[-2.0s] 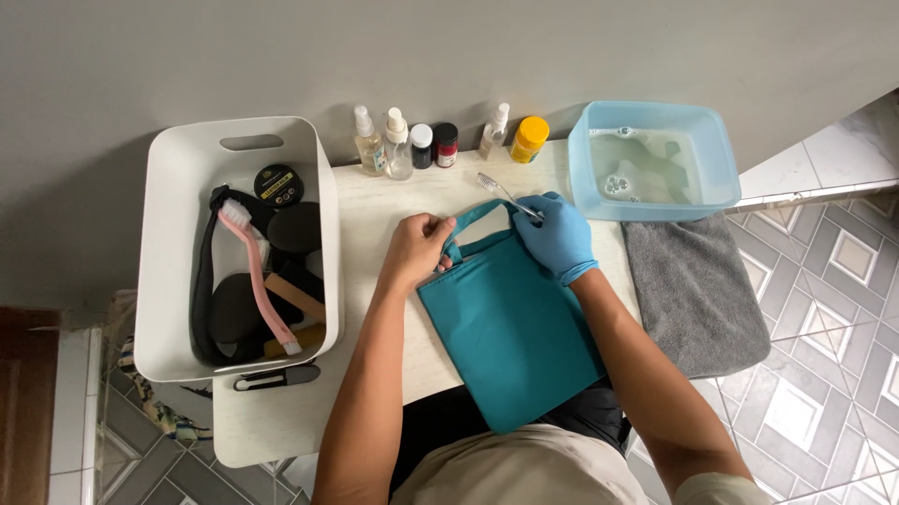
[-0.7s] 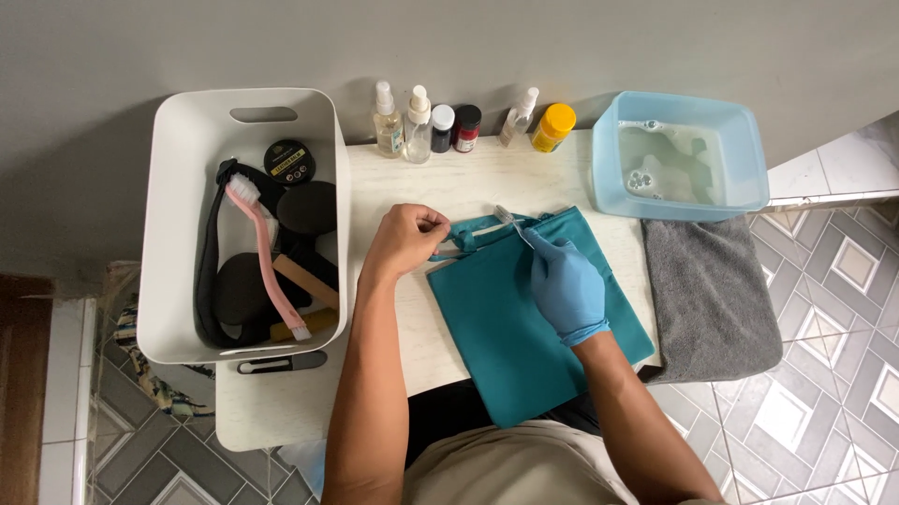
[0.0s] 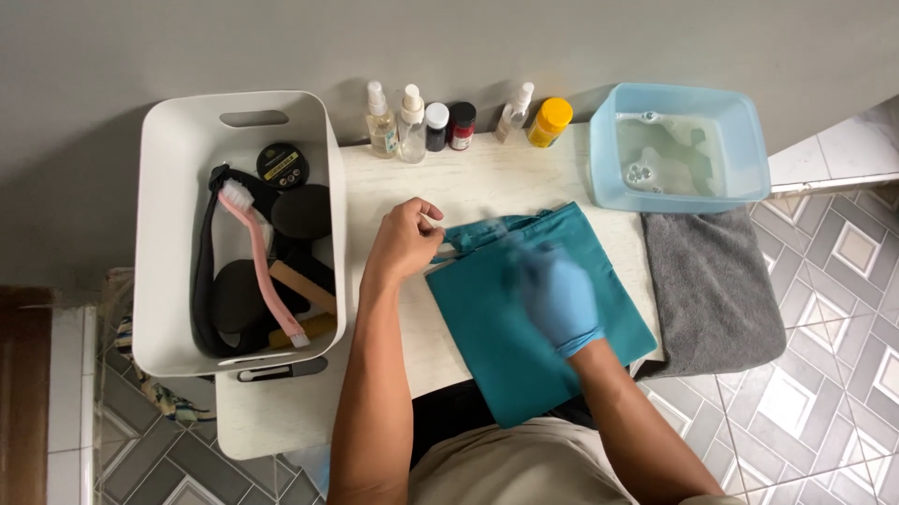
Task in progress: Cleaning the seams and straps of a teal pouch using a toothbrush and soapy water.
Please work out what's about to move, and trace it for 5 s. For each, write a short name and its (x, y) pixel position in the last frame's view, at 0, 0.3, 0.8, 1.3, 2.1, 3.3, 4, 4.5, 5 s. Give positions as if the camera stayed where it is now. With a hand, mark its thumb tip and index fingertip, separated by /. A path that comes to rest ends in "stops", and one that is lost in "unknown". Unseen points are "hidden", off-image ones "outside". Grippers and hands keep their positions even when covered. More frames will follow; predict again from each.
clear toothbrush: (515, 245) (495, 253) (529, 233) (528, 245) (534, 248) (522, 250) (537, 238) (504, 256) (527, 236)
left hand: (437, 230)/(438, 222) (436, 231)/(439, 223) (437, 231)/(441, 224) (457, 227)/(457, 237) stops
right hand: (521, 273)/(513, 254) (506, 278)/(495, 265) (546, 263)/(531, 233) (543, 271)/(528, 249) (550, 268)/(534, 245) (538, 275)/(524, 251) (554, 263)/(539, 235) (519, 279)/(503, 259) (540, 270)/(532, 247)

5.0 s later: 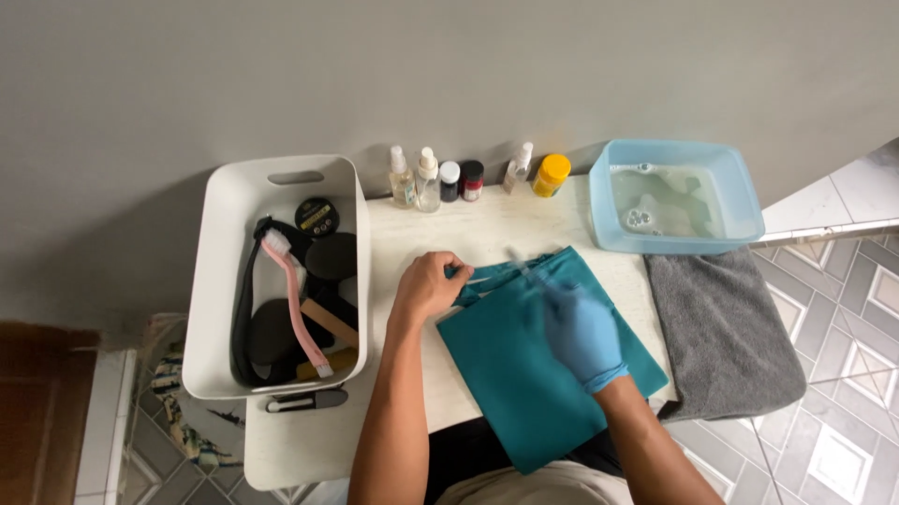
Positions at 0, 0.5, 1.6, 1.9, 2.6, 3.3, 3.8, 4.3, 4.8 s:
clear toothbrush: (534, 276) (543, 283) (552, 285) (554, 283) (529, 234) (586, 223) (585, 214) (580, 211) (506, 281)
left hand: (466, 271)/(465, 279) (463, 266)/(462, 275) (462, 267)/(462, 279) (462, 265)/(461, 278) (467, 265)/(477, 243) (473, 249)/(477, 249) (465, 240)/(475, 242) (475, 253)/(474, 231) (447, 265)/(448, 245)
right hand: (547, 308)/(539, 287) (555, 308)/(543, 290) (565, 310)/(551, 289) (565, 303)/(553, 285) (530, 259)/(530, 249) (567, 252)/(567, 246) (576, 241)/(574, 262) (577, 236)/(572, 244) (529, 283)/(507, 271)

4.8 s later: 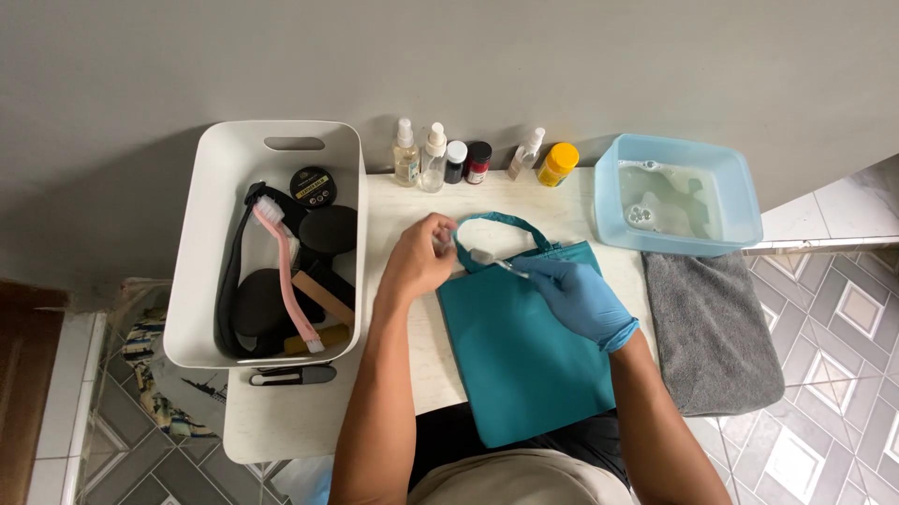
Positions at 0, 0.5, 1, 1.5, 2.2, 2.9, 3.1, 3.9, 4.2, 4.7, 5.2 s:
clear toothbrush: (511, 268) (495, 259) (517, 235) (533, 224) (513, 265) (528, 243) (515, 251) (535, 225) (542, 242) (550, 246) (528, 264)
left hand: (450, 248)/(452, 227) (463, 286)/(448, 238) (461, 288)/(449, 242) (459, 289)/(449, 245) (462, 289)/(450, 246) (463, 289)/(451, 247) (463, 290)/(451, 248) (475, 277)/(458, 248) (499, 252)/(488, 232) (465, 259)/(473, 254) (466, 262)/(469, 267)
right hand: (534, 271)/(512, 258) (515, 261)/(501, 255) (520, 241)/(511, 231) (539, 233)/(532, 223) (532, 256)/(521, 249) (535, 250)/(530, 243) (530, 254)/(520, 248) (548, 231)/(541, 222) (557, 251)/(552, 242) (563, 259)/(561, 245) (537, 274)/(523, 262)

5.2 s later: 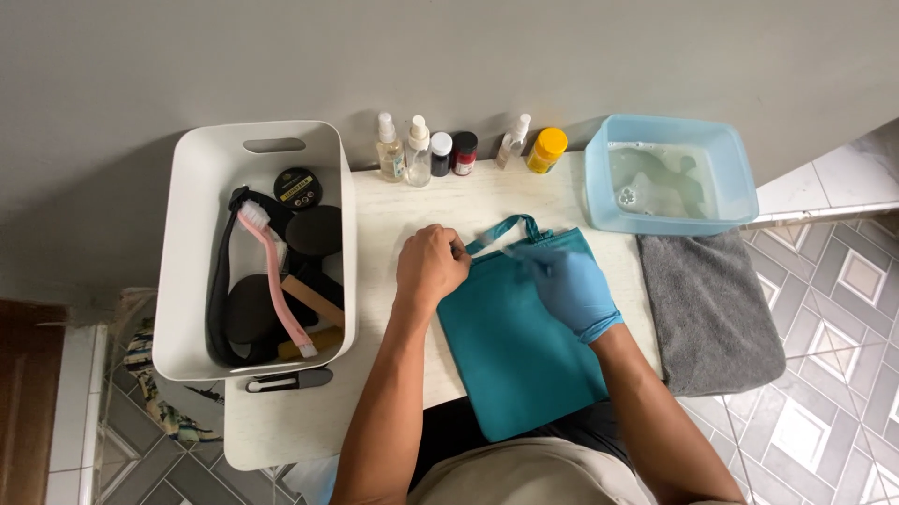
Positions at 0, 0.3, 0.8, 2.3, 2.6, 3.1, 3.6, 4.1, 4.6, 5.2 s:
teal pouch with straps: (524, 337) (523, 336) (544, 332) (723, 268) (579, 266) (539, 282) (539, 319) (545, 375) (576, 320) (583, 352)
clear toothbrush: (517, 254) (516, 253) (659, 280) hidden (686, 297) stops
left hand: (456, 256)/(458, 260) (455, 255)/(459, 261) (485, 263)/(481, 261) (562, 204)/(557, 167) (503, 222)/(501, 203) (574, 269)/(569, 245) (561, 316)/(576, 307) (531, 322)/(568, 295) (587, 317)/(568, 298) (527, 386)/(542, 334)
right hand: (528, 263)/(513, 252) (533, 263)/(522, 253) (680, 298)/(674, 285) (623, 258)/(617, 233) (624, 237)/(618, 215) (602, 308)/(602, 259) (731, 271)/(632, 247) (616, 400)/(577, 351) (594, 261)/(620, 260) (589, 278)/(601, 289)

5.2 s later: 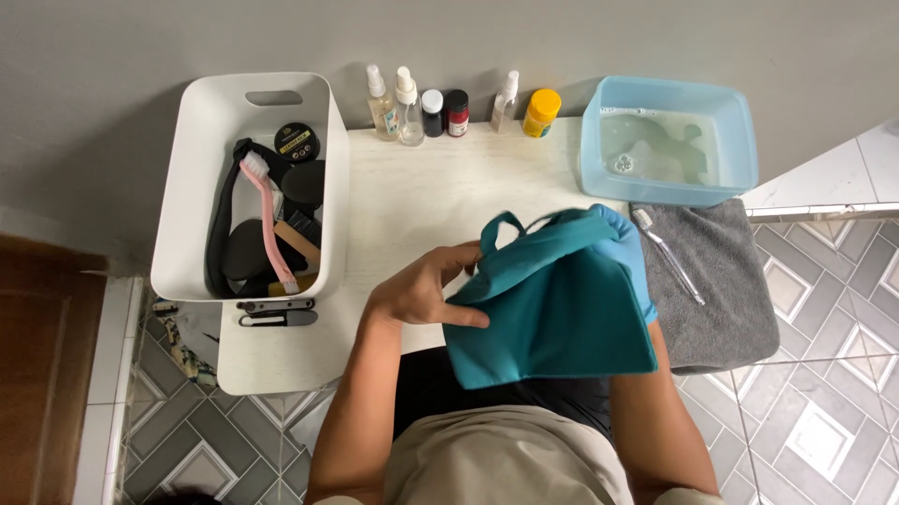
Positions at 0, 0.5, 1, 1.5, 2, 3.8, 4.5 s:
teal pouch with straps: (551, 302) (512, 266) (558, 235) (514, 209) (528, 239) (544, 231) (546, 238)
left hand: (488, 326)/(507, 277) (488, 226)/(458, 205) (494, 300)/(498, 209) (451, 200)/(433, 205) (477, 204)/(455, 224) (533, 262)/(523, 204) (508, 261)/(491, 239)
right hand: (568, 233)/(579, 245) (574, 238)/(579, 239) (545, 195)/(539, 189) (588, 226)/(563, 200) (603, 212)/(574, 206) (552, 185)/(579, 195) (570, 256)/(586, 248)

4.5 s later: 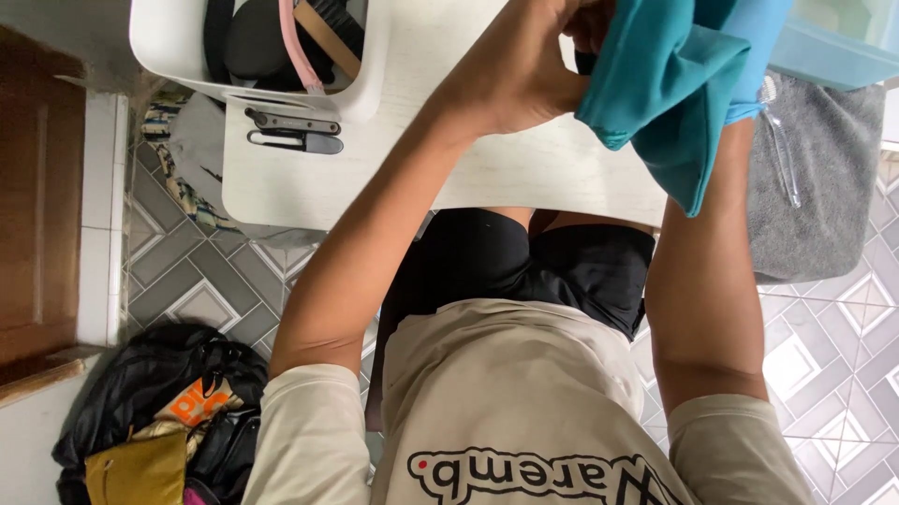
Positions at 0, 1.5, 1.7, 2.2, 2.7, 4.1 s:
teal pouch with straps: (667, 84) (595, 93) (602, 92) (588, 81) (585, 54) (633, 19)
left hand: (637, 93)/(631, 48) (562, 114)/(578, 99) (545, 115)/(558, 102) (536, 115)/(545, 105) (639, 106)/(643, 98) outside
right hand: (664, 127)/(690, 119) (703, 55)/(721, 55) (685, 50)/(699, 45) (676, 112)/outside (603, 113)/(751, 8) (628, 96)/(654, 65)

